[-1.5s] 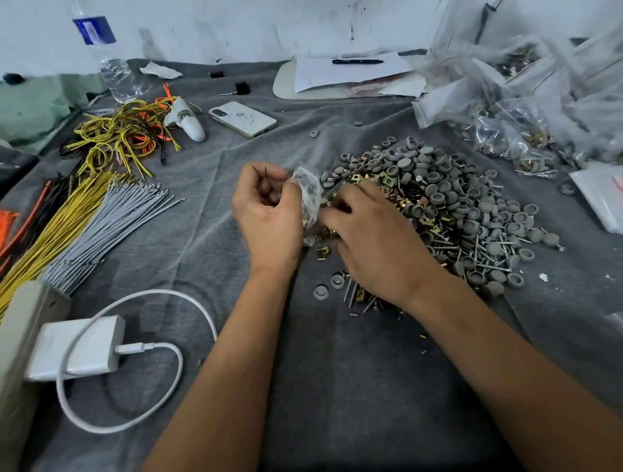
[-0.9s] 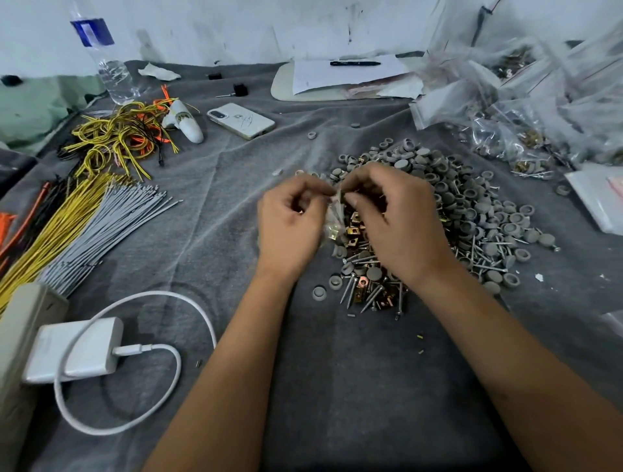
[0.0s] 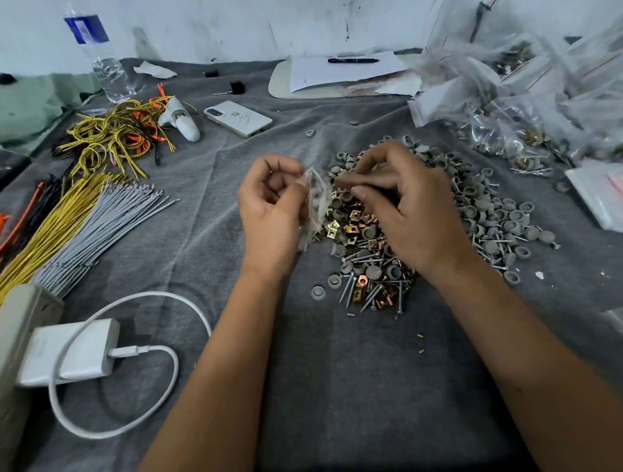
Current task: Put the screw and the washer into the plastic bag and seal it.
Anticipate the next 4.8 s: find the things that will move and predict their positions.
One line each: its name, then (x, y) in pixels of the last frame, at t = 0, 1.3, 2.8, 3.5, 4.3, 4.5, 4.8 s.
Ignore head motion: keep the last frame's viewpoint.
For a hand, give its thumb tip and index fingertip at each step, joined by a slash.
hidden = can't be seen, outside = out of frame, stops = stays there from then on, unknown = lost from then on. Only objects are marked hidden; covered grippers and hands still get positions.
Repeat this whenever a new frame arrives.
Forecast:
clear zip bag with hardware: (313, 206) (320, 210) (328, 215) (316, 191) (386, 180) (395, 173) (402, 164)
left hand: (304, 182)/(299, 173) (313, 188)/(310, 180) (329, 194)/(326, 187) (291, 168)/(292, 169) (347, 199)/(371, 208) (352, 195)/(366, 211) (360, 236)/(363, 218)
right hand: (354, 189)/(359, 170) (350, 189)/(348, 179) (347, 202)/(337, 196) (340, 199)/(337, 197) (406, 155)/(398, 165) (416, 144)/(409, 157) (426, 137)/(416, 150)

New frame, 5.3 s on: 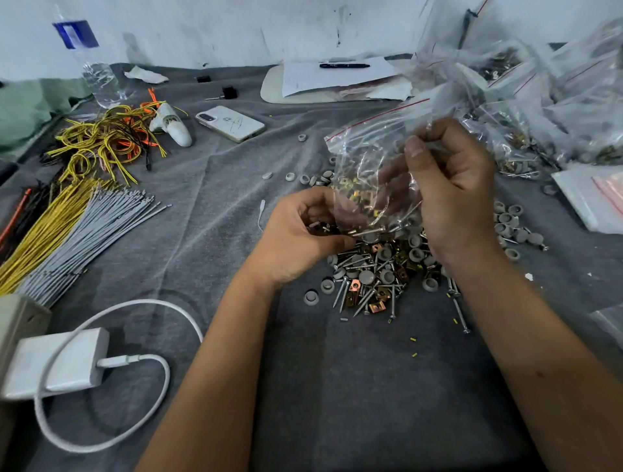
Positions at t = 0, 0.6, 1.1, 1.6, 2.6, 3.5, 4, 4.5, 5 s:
clear zip bag with hardware: (380, 170) (381, 171) (385, 183) (382, 188) (359, 196) (338, 205) (340, 201) (338, 205) (336, 211)
left hand: (351, 246)/(348, 216) (355, 247)/(347, 225) (346, 232)/(341, 224) (341, 231)/(341, 226) (334, 187)/(347, 192) (303, 173)/(305, 178) (316, 176)/(301, 176) (317, 180)/(309, 175) (325, 190)/(309, 182)
right hand: (406, 137)/(405, 146) (412, 137)/(408, 147) (420, 145)/(408, 155) (415, 152)/(408, 159) (389, 158)/(390, 159) (381, 153)/(385, 148) (389, 147)/(391, 146) (377, 154)/(387, 140) (360, 172)/(362, 157)

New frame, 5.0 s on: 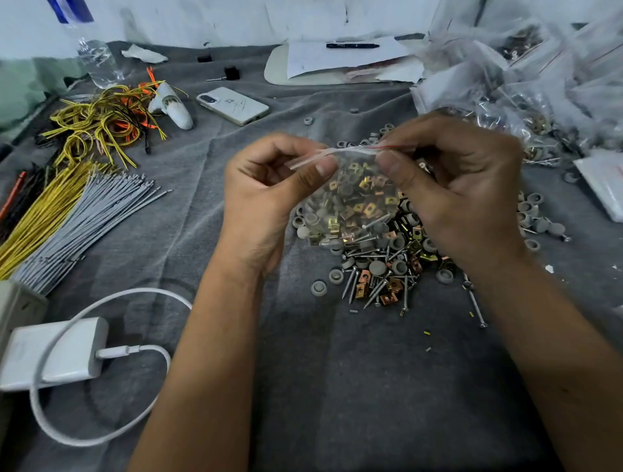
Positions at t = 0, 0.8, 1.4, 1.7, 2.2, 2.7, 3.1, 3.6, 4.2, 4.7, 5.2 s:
clear zip bag with hardware: (349, 197) (344, 205) (345, 208) (346, 211) (346, 206) (347, 203) (350, 196) (372, 147) (401, 83) (409, 87) (389, 93)
left hand: (337, 173)/(320, 164) (348, 176)/(336, 165) (350, 180)/(339, 180) (351, 185)/(345, 188) (335, 176)/(330, 174) (320, 172)/(313, 174) (312, 166)/(310, 165) (317, 69)/(320, 82) (376, 68)/(375, 86) (398, 73)/(373, 75) outside
right hand: (376, 153)/(379, 136) (367, 164)/(368, 156) (371, 159)/(371, 156) (361, 170)/(361, 167) (382, 155)/(384, 154) (391, 149)/(391, 147) (393, 142)/(394, 138) (389, 142)/(378, 155) (422, 49)/(418, 55) (425, 72)/(432, 66) outside

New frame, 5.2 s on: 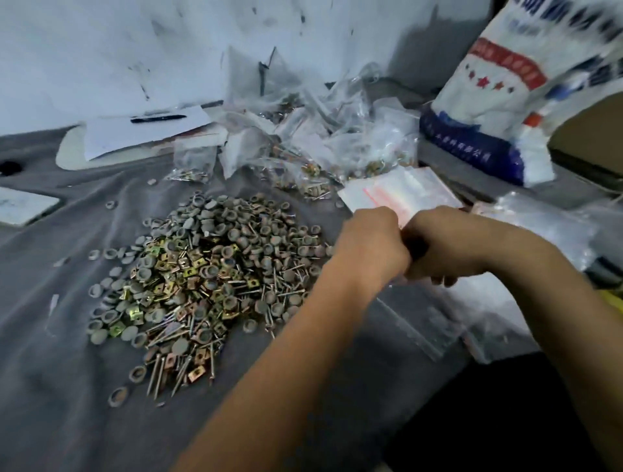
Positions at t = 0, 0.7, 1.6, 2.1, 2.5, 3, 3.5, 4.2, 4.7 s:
clear zip bag: (404, 268) (348, 218) (126, 258) (100, 258) (92, 230) (81, 283) (98, 284) (116, 286) (115, 278)
grey plastic cap washer: (137, 374) (137, 374) (137, 374) (137, 374) (137, 374) (143, 360) hidden hidden hidden
left hand: (393, 253)/(387, 247) (333, 190)/(333, 210) (126, 252)/(122, 278) (138, 274)/(127, 280) (76, 284)/(60, 287) (67, 290)/(67, 288) (100, 276)/(83, 277) (97, 274)/(80, 279) (115, 274)/(101, 274)
right hand: (399, 283)/(408, 274) (355, 189)/(337, 192) (134, 284)/(158, 298) (146, 261)/(149, 260) (150, 257)/(165, 244) (138, 367)/(129, 357) (113, 281)/(113, 275) (115, 343)/(138, 319) (126, 280)/(135, 267)

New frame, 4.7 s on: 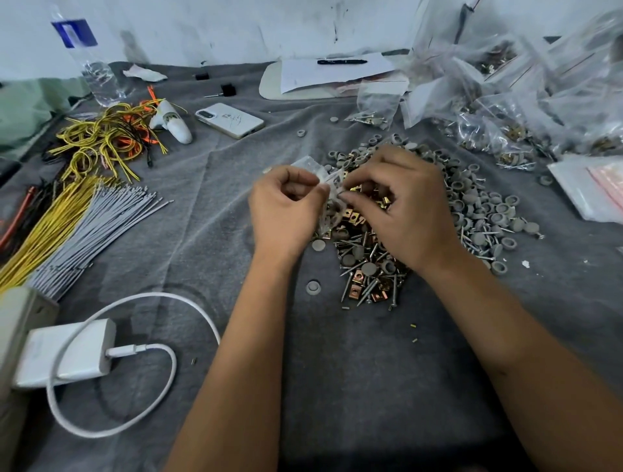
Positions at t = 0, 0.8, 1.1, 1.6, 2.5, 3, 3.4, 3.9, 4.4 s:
left hand: (323, 187)/(316, 183) (308, 182)/(300, 180) (325, 186)/(319, 184) (312, 185)/(306, 181) (324, 189)/(316, 185) (312, 184)/(305, 179) (324, 188)/(317, 185) (319, 187)/(311, 181) (316, 185)/(308, 181)
right hand: (343, 191)/(352, 183) (314, 241)/(318, 236) (342, 205)/(344, 193) (304, 277)/(317, 261) (338, 206)/(337, 189) (332, 261)/(342, 247) (343, 199)/(347, 187) (347, 204)/(351, 196) (342, 251)/(350, 245)

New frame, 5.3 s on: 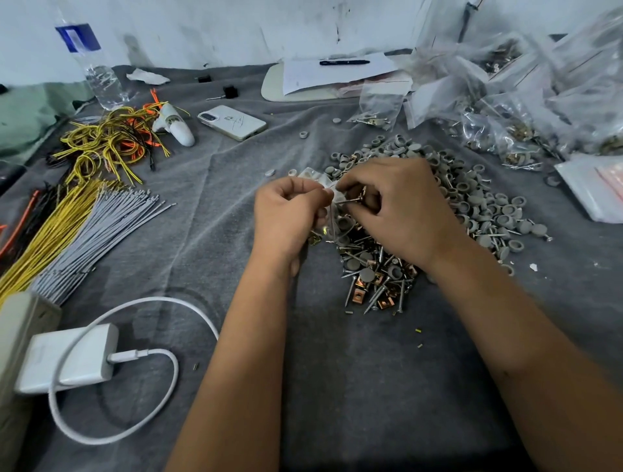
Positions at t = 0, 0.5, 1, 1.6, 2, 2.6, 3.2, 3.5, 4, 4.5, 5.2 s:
clear zip bag: (329, 200) (327, 203) (325, 199) (326, 199) (326, 200) (330, 202) (314, 193) (314, 195) (315, 196) (331, 198) (312, 193)
left hand: (328, 200)/(323, 197) (318, 192)/(313, 189) (314, 190)/(308, 187) (314, 191)/(309, 186) (316, 193)/(310, 188) (324, 194)/(317, 189) (301, 185)/(294, 182) (301, 187)/(295, 185) (303, 187)/(298, 184) (321, 195)/(317, 188) (299, 184)/(294, 181)
right hand: (352, 208)/(340, 189) (353, 189)/(353, 173) (336, 271)/(355, 256) (333, 264)/(341, 261) (354, 215)/(351, 211) (344, 201)/(347, 187) (321, 265)/(331, 253) (321, 313)/(323, 294) (326, 268)/(336, 267) (350, 195)/(353, 184) (312, 235)/(335, 232)

